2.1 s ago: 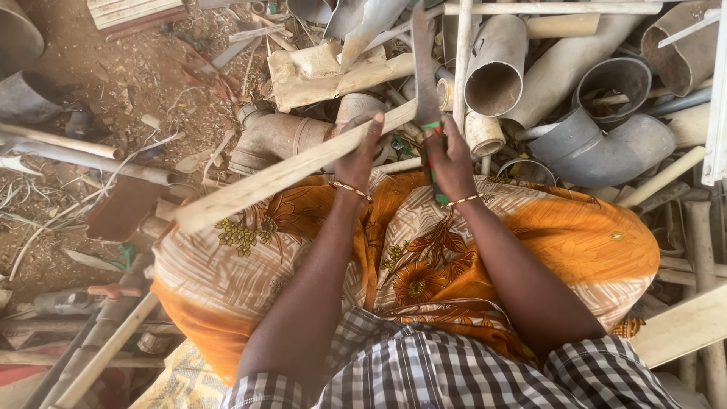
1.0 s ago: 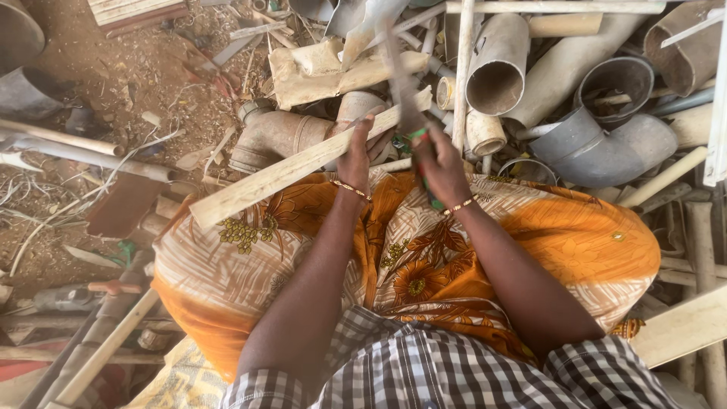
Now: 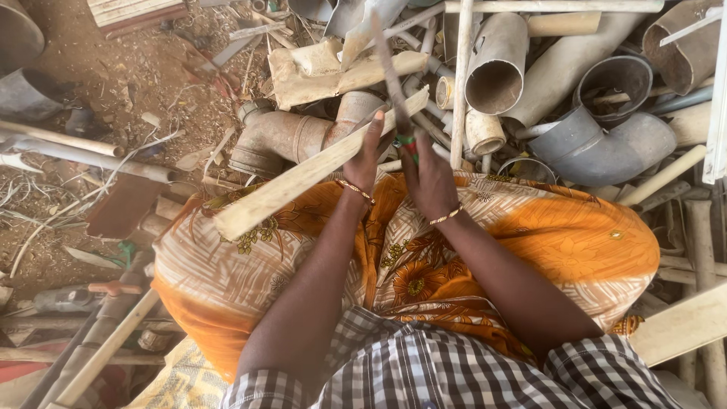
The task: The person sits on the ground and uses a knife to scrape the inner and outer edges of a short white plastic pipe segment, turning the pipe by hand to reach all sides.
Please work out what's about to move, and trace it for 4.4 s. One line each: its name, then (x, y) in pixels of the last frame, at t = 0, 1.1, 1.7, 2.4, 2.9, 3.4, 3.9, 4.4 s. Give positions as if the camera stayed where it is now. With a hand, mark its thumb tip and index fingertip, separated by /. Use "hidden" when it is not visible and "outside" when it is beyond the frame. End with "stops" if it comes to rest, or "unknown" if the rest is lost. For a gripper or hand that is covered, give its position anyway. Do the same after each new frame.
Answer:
knife with green and red handle: (400, 111) (434, 96) (427, 94) (414, 98) (501, 54) (467, 64) (460, 69) (422, 82)
long cream plastic strip: (323, 162) (319, 153) (322, 152) (322, 137) (322, 74) (327, 118) (317, 125) (333, 134)
left hand: (378, 115)/(380, 109) (371, 113)/(374, 113) (375, 113)/(384, 109) (398, 112)/(385, 109) (345, 87)/(321, 47) (386, 111)/(371, 89) (372, 121)/(370, 109) (370, 128)/(373, 119)
right hand: (405, 146)/(409, 136) (433, 126)/(432, 119) (430, 125)/(428, 121) (419, 127)/(415, 127) (481, 106)/(482, 101) (460, 110)/(478, 96) (452, 110)/(460, 104) (421, 134)/(436, 117)

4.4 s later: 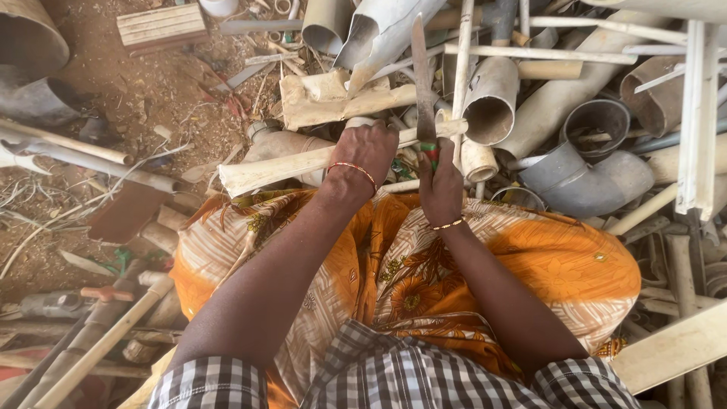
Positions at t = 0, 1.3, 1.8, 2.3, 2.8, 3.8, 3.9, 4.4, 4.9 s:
knife with green and red handle: (426, 114) (457, 108) (437, 117) (436, 124) (467, 110) (441, 119) (445, 119) (447, 119) (434, 124)
long cream plastic strip: (342, 155) (344, 154) (353, 160) (357, 157) (348, 156) (337, 145) stops
left hand: (377, 151)/(379, 144) (377, 149)/(383, 133) (394, 155)/(379, 120) (394, 148)/(386, 131) (392, 148)/(383, 127) (384, 139)/(382, 121) (378, 136)/(383, 117) (378, 144)/(372, 125) (377, 139)/(373, 128)
right hand: (423, 159)/(438, 146) (453, 142)/(461, 140) (440, 153)/(440, 148) (439, 154)/(435, 152) (461, 141)/(462, 139) (448, 148)/(446, 145) (449, 150)/(457, 136) (442, 151)/(453, 142) (433, 155)/(438, 147)

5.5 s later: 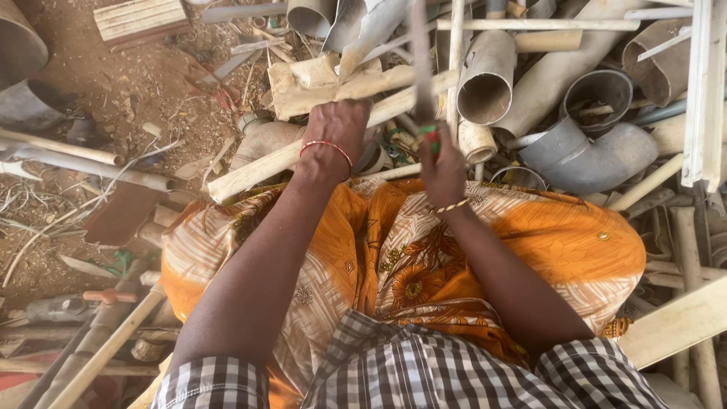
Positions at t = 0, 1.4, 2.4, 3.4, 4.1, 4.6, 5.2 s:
knife with green and red handle: (424, 100) (441, 91) (443, 93) (435, 96) (438, 96) (432, 101) (433, 112)
long cream plastic strip: (333, 134) (320, 131) (326, 134) (320, 134) (331, 138) (328, 140) (313, 123)
left hand: (374, 129)/(357, 117) (359, 119)/(356, 110) (357, 123)/(358, 110) (351, 124)/(354, 109) (360, 134)/(360, 107) (351, 126)/(357, 104) (347, 115)/(349, 112)
right hand: (423, 135)/(428, 132) (436, 125)/(445, 118) (443, 126)/(446, 124) (436, 129)/(437, 130) (437, 129)/(440, 125) (434, 127)/(431, 126) (434, 139)/(443, 125)

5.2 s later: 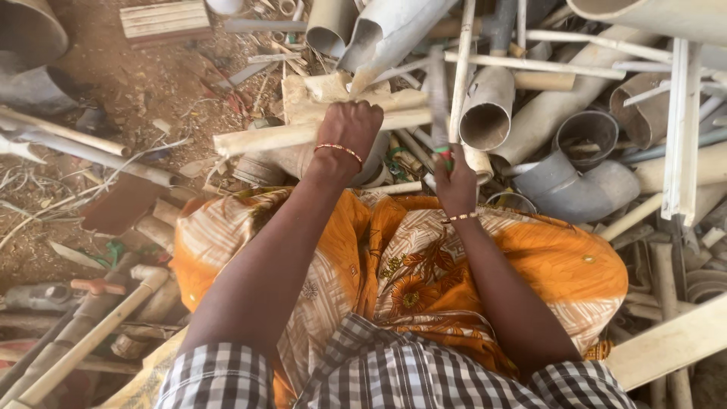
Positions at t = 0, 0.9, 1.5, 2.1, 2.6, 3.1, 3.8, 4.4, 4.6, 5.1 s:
knife with green and red handle: (440, 131) (525, 172) (567, 172) hidden hidden hidden (590, 145) (578, 124) (583, 127) (580, 138)
long cream plastic strip: (329, 128) (335, 150) (231, 160) hidden hidden hidden hidden hidden hidden hidden
left hand: (361, 125)/(364, 122) (337, 169)/(329, 147) (207, 166)/(227, 144) (176, 188)/(157, 188) (232, 159)/(228, 158) (315, 62)/(313, 58) (411, 159)/(408, 154) (445, 195)/(444, 190) (442, 194)/(441, 191) (429, 150)/(424, 155)
right hand: (439, 155)/(447, 144) (504, 181)/(509, 170) (520, 142)/(529, 139) (438, 83)/(450, 78) (444, 73)/(458, 68) (501, 109)/(515, 104) (559, 159)/(565, 159) (559, 141)/(559, 137) (562, 144)/(564, 139) (560, 154)/(561, 153)

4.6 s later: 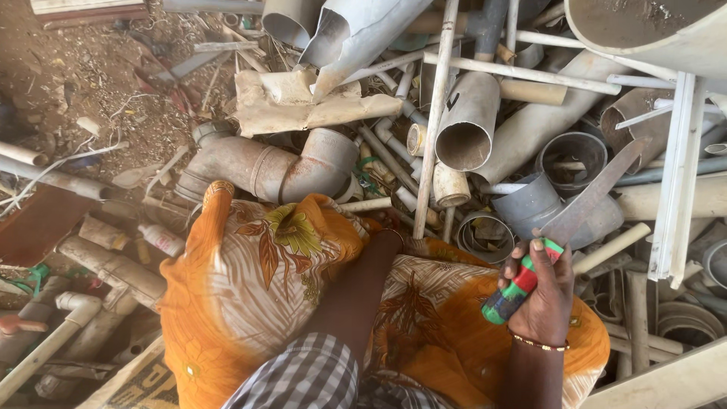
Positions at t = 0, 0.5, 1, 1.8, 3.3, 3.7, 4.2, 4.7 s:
knife with green and red handle: (563, 228) (558, 234) (546, 235) (547, 225) (566, 242) (581, 257) (597, 250) (563, 238)
short white cracked pipe segment: (468, 120) (468, 120) (468, 120) (468, 128) (369, 196) (386, 201) (365, 192) (417, 138)
left hand: (407, 238)/(405, 233) (394, 192)/(389, 196) (382, 123)/(383, 128) (443, 126)/(444, 124) (340, 168)/(321, 142) (409, 215)/(393, 168) (388, 188)/(388, 167) (417, 159)/(403, 150)
right hand: (540, 246)/(541, 235) (536, 250)/(536, 245) (524, 251)/(526, 250) (519, 242)/(520, 234) (536, 251)/(542, 246) (547, 267)/(551, 263) (569, 255)/(569, 252) (538, 257)/(547, 250)

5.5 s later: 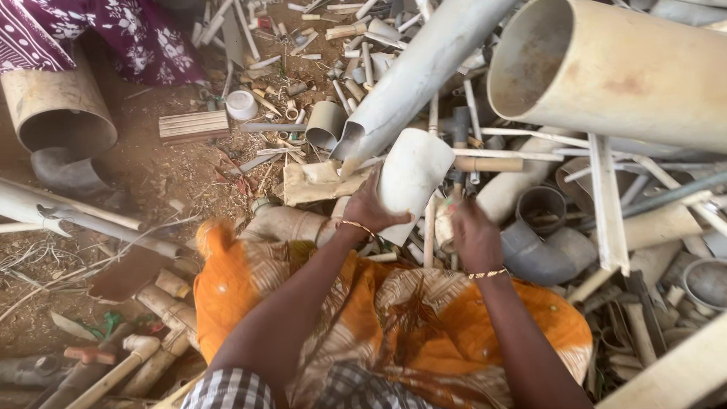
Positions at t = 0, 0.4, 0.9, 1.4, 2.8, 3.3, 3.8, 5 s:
knife with green and red handle: (457, 195) (442, 214) (453, 210) (479, 209) (436, 257) (426, 218) (400, 223) (404, 233)
short white cracked pipe segment: (408, 185) (411, 189) (425, 208) (425, 203) (402, 135) (391, 137) (388, 143) (394, 130)
left hand: (411, 221)/(377, 163) (410, 237)/(382, 168) (422, 231)/(399, 186) (419, 216)/(401, 191) (375, 148)/(393, 149) (385, 149)/(392, 157) (383, 150)/(388, 154) (357, 145)/(380, 144)
right hand: (455, 215)/(454, 186) (443, 227)/(441, 221) (461, 235)/(463, 209) (475, 224)/(482, 203) (442, 282)/(442, 245) (430, 248)/(434, 222) (407, 250)/(405, 229) (409, 259)/(414, 232)

